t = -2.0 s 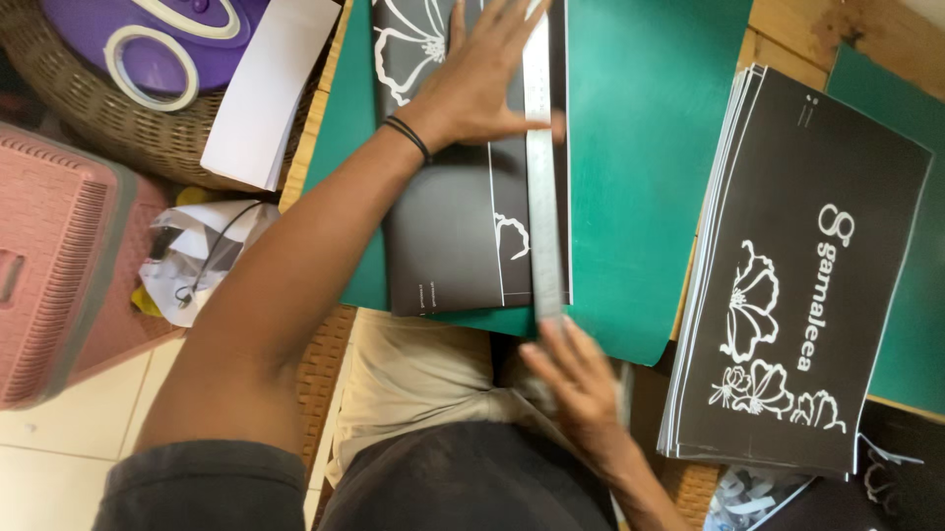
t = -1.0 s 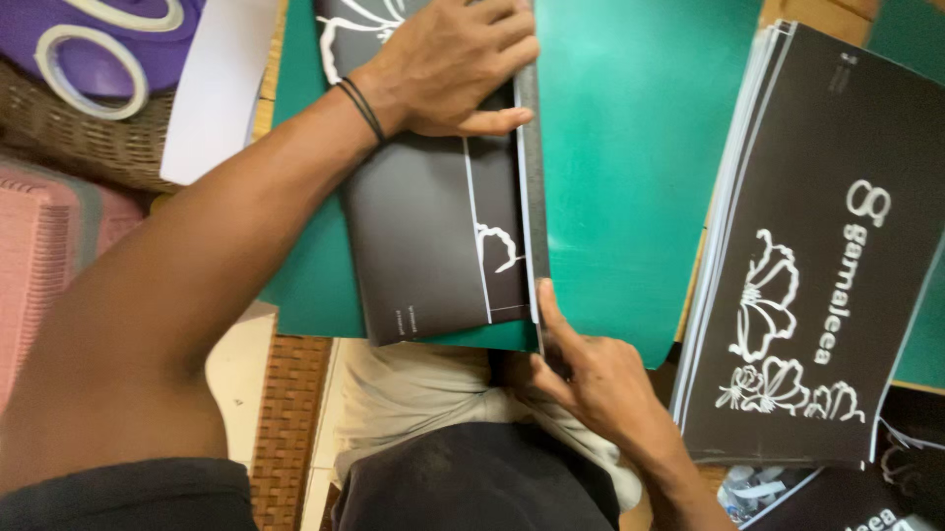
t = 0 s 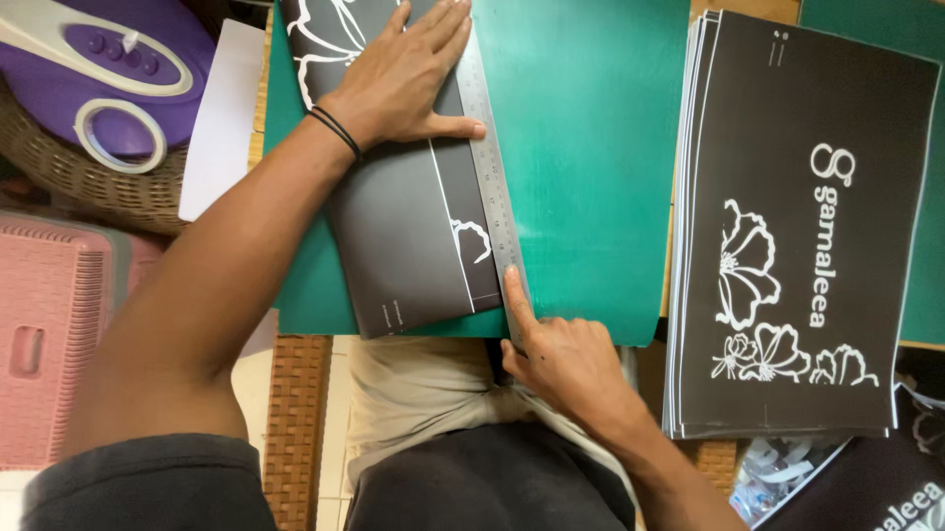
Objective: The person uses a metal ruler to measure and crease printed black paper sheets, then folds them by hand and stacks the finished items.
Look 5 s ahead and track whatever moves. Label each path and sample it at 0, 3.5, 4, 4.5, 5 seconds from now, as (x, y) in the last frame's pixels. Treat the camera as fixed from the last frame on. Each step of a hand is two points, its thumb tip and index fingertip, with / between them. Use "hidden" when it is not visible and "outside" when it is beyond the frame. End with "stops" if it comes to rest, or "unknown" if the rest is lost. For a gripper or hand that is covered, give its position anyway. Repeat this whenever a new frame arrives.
long metal ruler: (493, 170) (478, 146) (519, 134) (608, 180) (608, 180)
folded black printed paper: (399, 162) (389, 148) (403, 121) (393, 127) (892, 216)
left hand: (487, 138)/(466, 13) (475, 132)/outside (451, 69)/outside (431, 329)/(398, 229) (470, 331)/(463, 241)
right hand: (503, 345)/(511, 264) (492, 39)/outside (532, 219)/(535, 163) (462, 170)/(472, 119) (884, 261)/(925, 228)

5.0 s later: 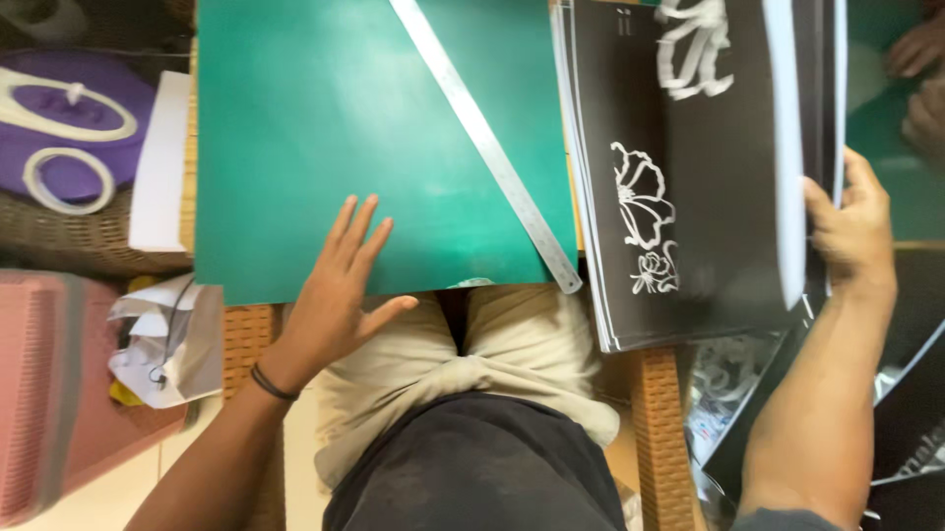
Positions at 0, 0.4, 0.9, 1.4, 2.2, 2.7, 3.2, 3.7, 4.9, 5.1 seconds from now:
folded black printed paper: (756, 125) (761, 164) (761, 164) (761, 164) hidden hidden hidden hidden hidden hidden
black gamaleea sheets with white backs: (650, 199) (650, 199) (650, 199) (669, 212) (735, 246) (270, 230) (232, 282) (351, 281) (297, 228) (296, 248)
left hand: (416, 305)/(387, 218) (413, 295)/(391, 215) (401, 291)/(379, 219) (399, 288)/(370, 213) (397, 288)/(380, 205) (102, 327)/(101, 314) (11, 335)/(18, 320) (74, 318)/(91, 300) (85, 313)/(84, 293) (90, 319)/(90, 297)
right hand: (788, 178)/(814, 142) (859, 200)/(869, 188) (660, 357)/(638, 304) (673, 334)/(673, 279) (860, 181)/(867, 154) (369, 309)/(304, 303) (490, 270)/(498, 289) (529, 267)/(520, 269) (371, 415)/(365, 416) (418, 297)/(388, 309)

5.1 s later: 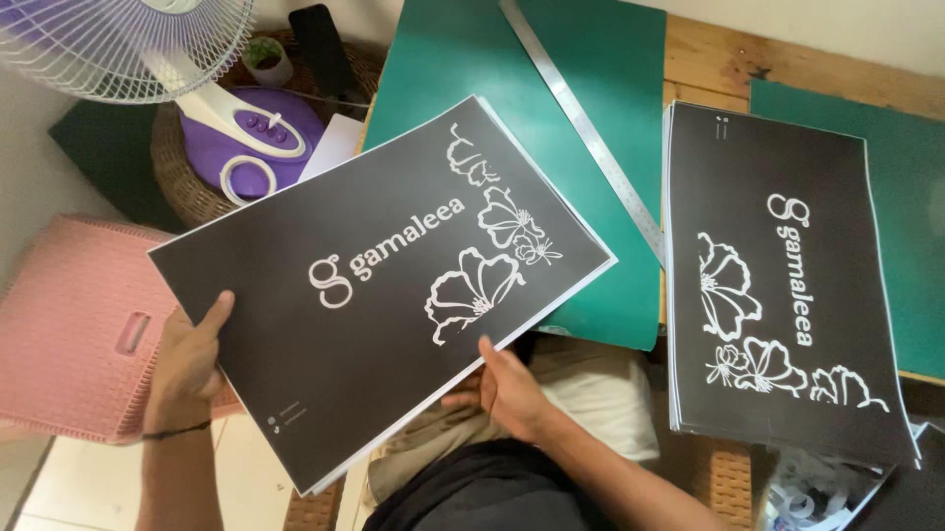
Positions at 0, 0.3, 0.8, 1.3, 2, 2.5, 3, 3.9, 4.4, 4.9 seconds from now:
long metal ruler: (579, 118) (579, 118) (579, 118) (579, 118) (579, 118) (579, 118) (579, 118) (579, 118) (554, 92) (543, 80)
black gamaleea sheets with white backs: (387, 283) (502, 274) (566, 212) (571, 281) (567, 302) (592, 331) (615, 315) (599, 341) (479, 219) (471, 295)
left hand: (221, 297)/(225, 282) (195, 330)/(224, 316) (359, 165)/(341, 111) (149, 104)/(148, 59) (140, 136)/(217, 98) (153, 136)/(243, 110) (16, 83)/(133, 58) (35, 141)/(146, 153) outside/(197, 19) (360, 129)/(363, 140)
right hand: (482, 344)/(451, 351) (605, 257)/(605, 228) (761, 244)/(773, 211) outside outside outside outside outside outside (524, 121)/(530, 93)

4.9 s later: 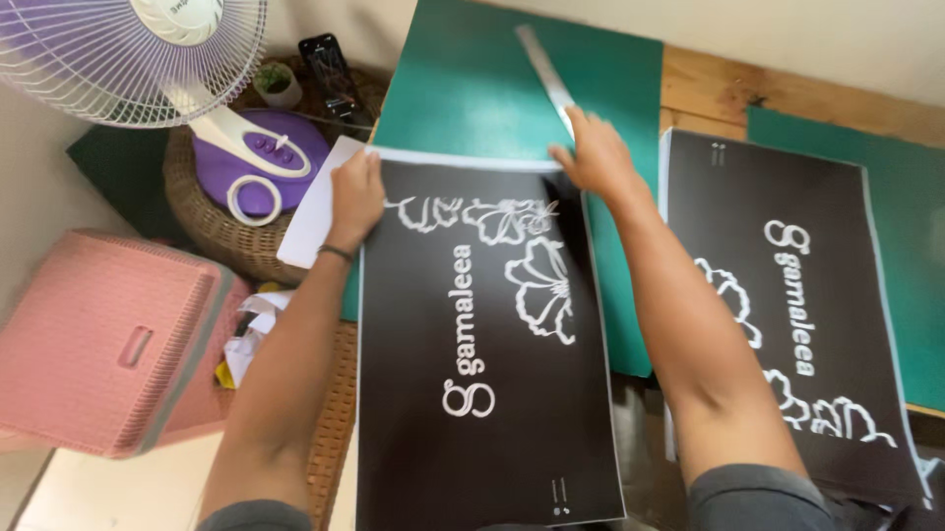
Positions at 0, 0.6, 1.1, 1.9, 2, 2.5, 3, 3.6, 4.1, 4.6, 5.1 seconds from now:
long metal ruler: (570, 114) (575, 173) stops
black gamaleea sheets with white backs: (484, 324) (495, 315) (494, 310) stops
left hand: (376, 152)/(379, 161) (435, 165)/(436, 132) (438, 174)/(443, 156) (444, 184)/(438, 164) (445, 182)/(438, 163) (443, 182)/(438, 163) (406, 166)/(372, 133) (402, 164)/(399, 180) (410, 170)/(386, 142) (461, 180)/(466, 159) (457, 192)/(447, 163)
right hand: (547, 146)/(554, 116) (459, 167)/(450, 155) (451, 173)/(455, 168) (467, 170)/(461, 162) (464, 170)/(461, 163) (466, 172)/(465, 161) (469, 172)/(470, 154) (468, 167)/(468, 146) (478, 164)/(472, 154) (475, 171)/(478, 166) (476, 179)/(473, 163)

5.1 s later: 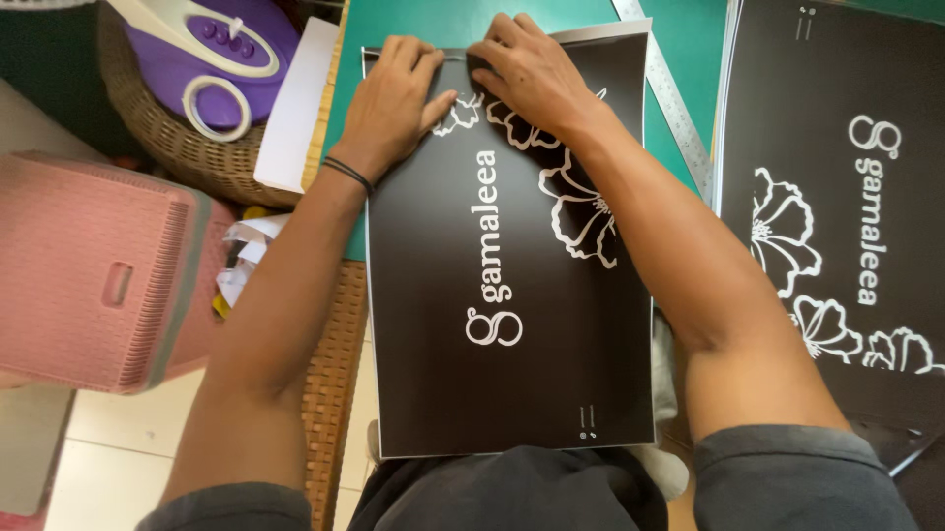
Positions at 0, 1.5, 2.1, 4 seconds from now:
left hand: (454, 95)/(439, 53) (447, 102)/(426, 60) (451, 106)/(413, 52) (438, 130)/(389, 79)
right hand: (477, 75)/(473, 52) (577, 81)/(565, 63) (597, 87)/(599, 71) (389, 23)/(405, 20)

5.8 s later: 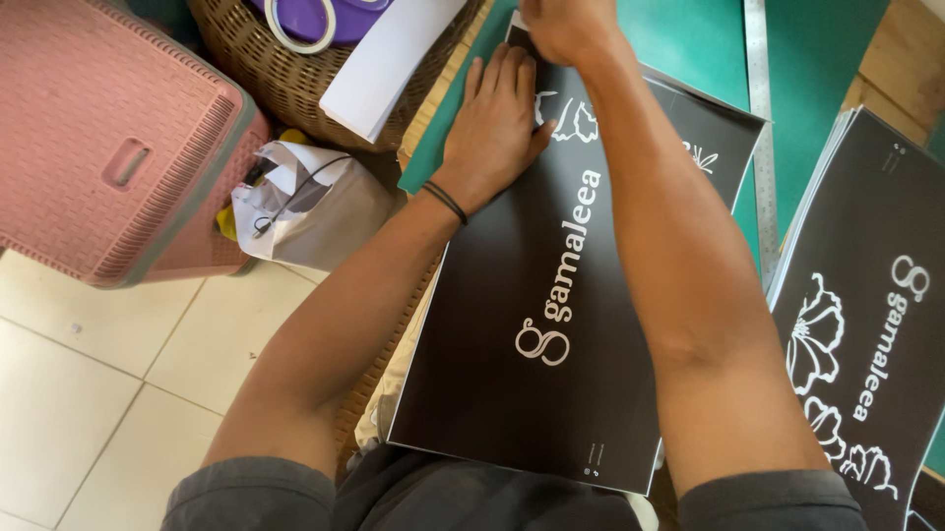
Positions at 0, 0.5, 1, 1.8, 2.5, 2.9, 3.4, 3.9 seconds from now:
thin white tape backing strip: hidden (519, 21) (526, 15) (718, 326) outside hidden hidden hidden
left hand: (549, 126)/(527, 56) (549, 126)/(527, 56) (551, 125)/(529, 56) (551, 124)/(527, 60) (552, 124)/(531, 66) (549, 112)/(524, 68) (542, 116)/(521, 52) (547, 109)/(511, 4)

